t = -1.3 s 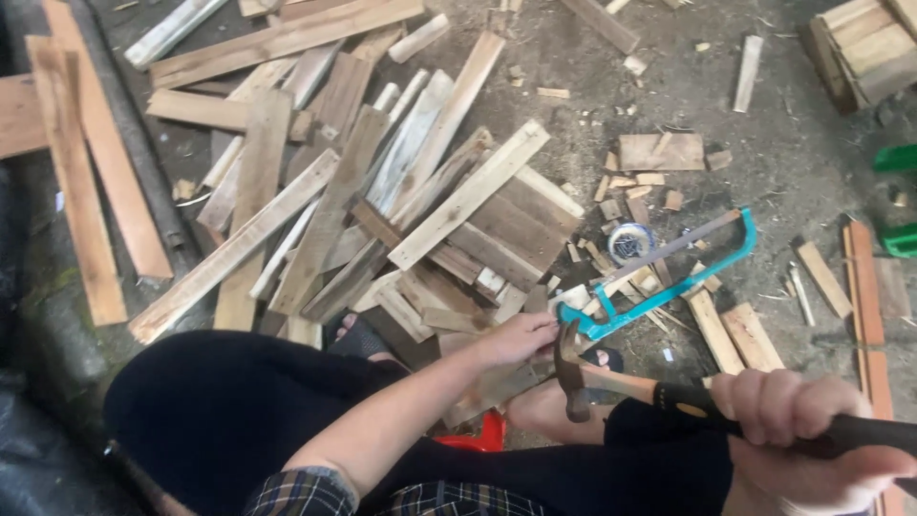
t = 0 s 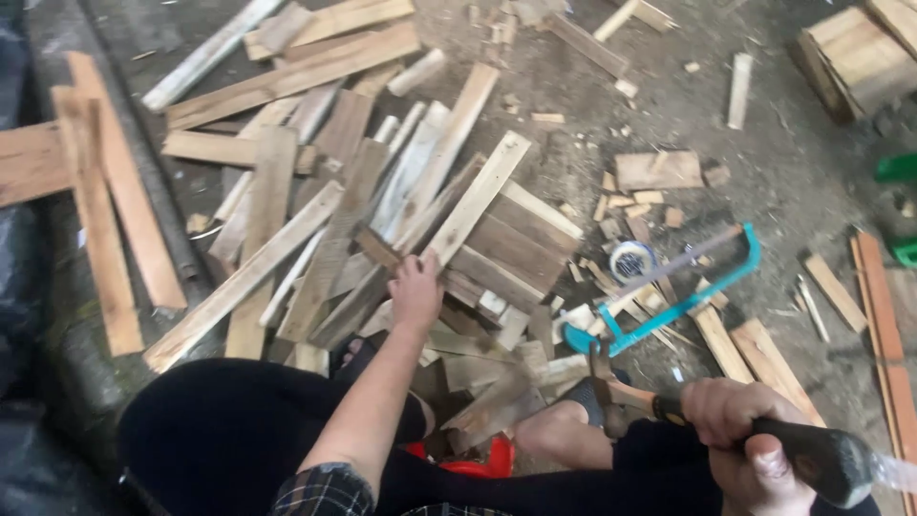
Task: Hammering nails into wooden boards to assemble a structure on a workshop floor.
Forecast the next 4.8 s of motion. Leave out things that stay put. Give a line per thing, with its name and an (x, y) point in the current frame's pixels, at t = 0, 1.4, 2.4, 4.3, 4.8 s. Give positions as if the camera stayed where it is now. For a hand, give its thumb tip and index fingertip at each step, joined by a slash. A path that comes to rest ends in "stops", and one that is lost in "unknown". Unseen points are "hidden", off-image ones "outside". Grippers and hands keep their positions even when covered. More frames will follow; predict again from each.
claw hammer with black grip: (688, 411) (662, 396) (512, 312) stops
short pale wooden slat: (474, 201) (252, 219) stops
long tan wooden board: (777, 370) (777, 370) (777, 370) hidden (781, 48)
left hand: (435, 287)/(429, 253) (328, 285)/(322, 290) (296, 337)/(291, 300) (368, 321)/(361, 288) (349, 318)/(345, 254)
right hand: (762, 445)/(733, 444) (696, 390)/(691, 409) (587, 300)/(585, 269) unknown

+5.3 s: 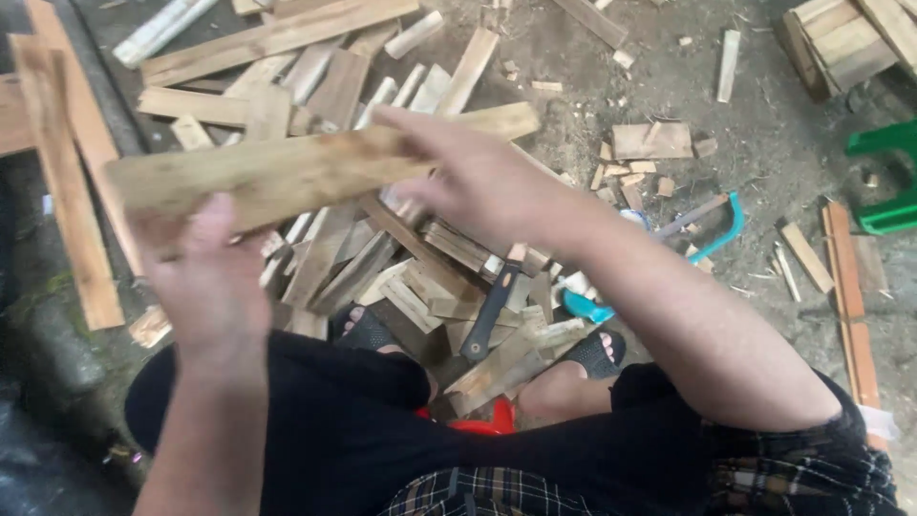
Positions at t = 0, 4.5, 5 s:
long tan wooden board: (322, 169) (425, 172) (474, 219)
maroon sandpaper piece: hidden (621, 239) (429, 174)
left hand: (220, 210)/(160, 169) (206, 171)/(230, 180) (295, 172)/(341, 168)
right hand: (401, 188)/(378, 104) (635, 244)/(628, 233) (465, 220)/(428, 178)

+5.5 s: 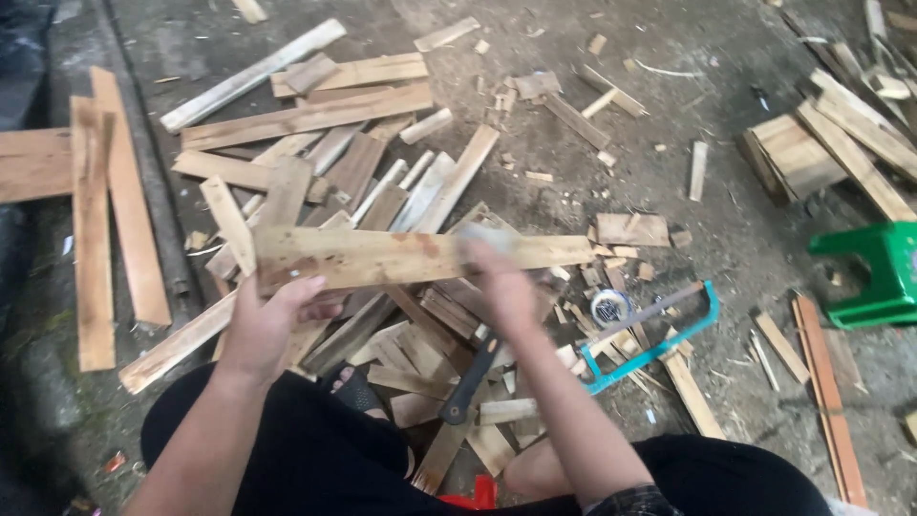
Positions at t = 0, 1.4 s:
long tan wooden board: (415, 257) (431, 293)
maroon sandpaper piece: (484, 238) (466, 266)
left hand: (321, 281)/(310, 251) (299, 306)/(314, 292)
right hand: (482, 277)/(465, 250) (479, 294)/(462, 278)

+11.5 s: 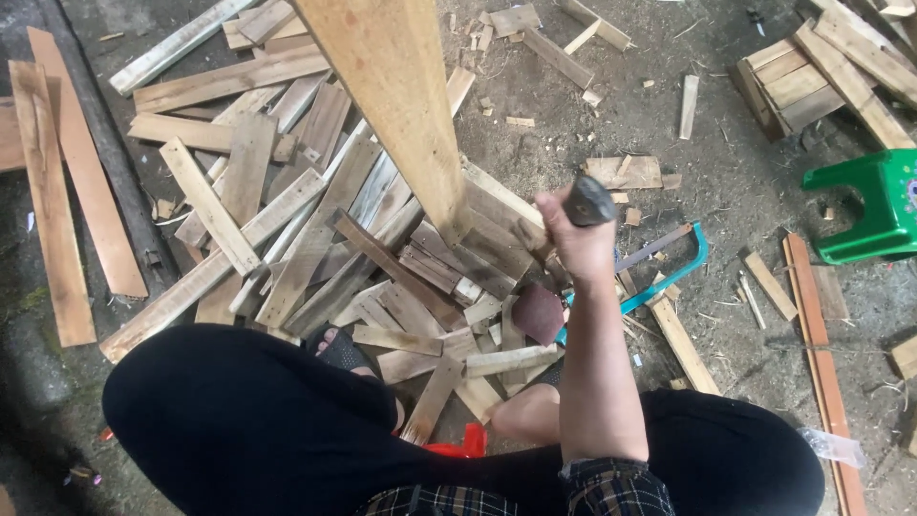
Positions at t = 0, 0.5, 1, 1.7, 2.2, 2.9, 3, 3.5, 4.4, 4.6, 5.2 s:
claw hammer with black grip: (573, 222) (564, 247) (542, 244) (546, 244) (534, 250) (515, 351) (512, 358) (537, 286) (547, 253) (516, 277) (562, 248)
long tan wooden board: hidden hidden (338, 72) (217, 142) (214, 192) (246, 205) (250, 211) (262, 223) (255, 222) (258, 218) (260, 209)
right hand: (533, 194)/(546, 211) (604, 180)/(591, 208) (582, 191)/(566, 218) (586, 192)/(578, 210) (556, 228)/(549, 238) (501, 340)/(506, 336) (500, 360)/(507, 334) (523, 302)/(545, 255) (530, 269)/(560, 224) (503, 281)/(523, 242) (549, 259)/(575, 212)

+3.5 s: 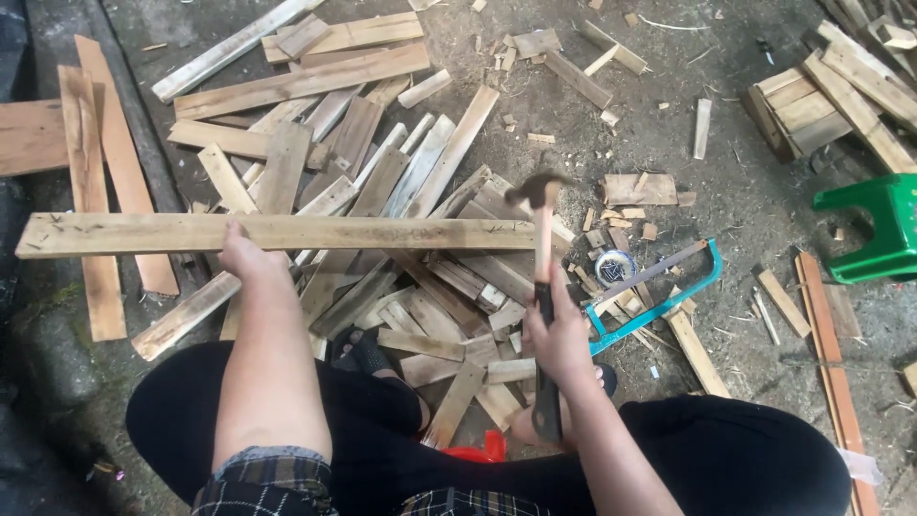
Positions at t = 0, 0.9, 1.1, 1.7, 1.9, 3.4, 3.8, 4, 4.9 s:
claw hammer with black grip: (545, 297) (555, 265) (524, 288) (569, 260) (545, 281) (554, 284) (572, 269) (548, 283) (584, 263)
long tan wooden board: (275, 234) (269, 233) (271, 229) (274, 220) (273, 209) stops
left hand: (230, 220)/(226, 229) (219, 216)/(220, 232) (221, 218)/(222, 233) (216, 207)/(213, 219) (214, 199)/(210, 208) (211, 188)/(207, 189) (210, 189)/(207, 187) (203, 188)/(200, 189) (171, 193)/(188, 198)
right hand: (531, 313)/(553, 267) (538, 281)/(567, 237) (511, 292)/(531, 254) (556, 271)/(581, 225) (532, 288)/(544, 252) (550, 286)/(570, 252) (555, 275)/(591, 241) (545, 286)/(559, 249) (577, 280)/(565, 258)

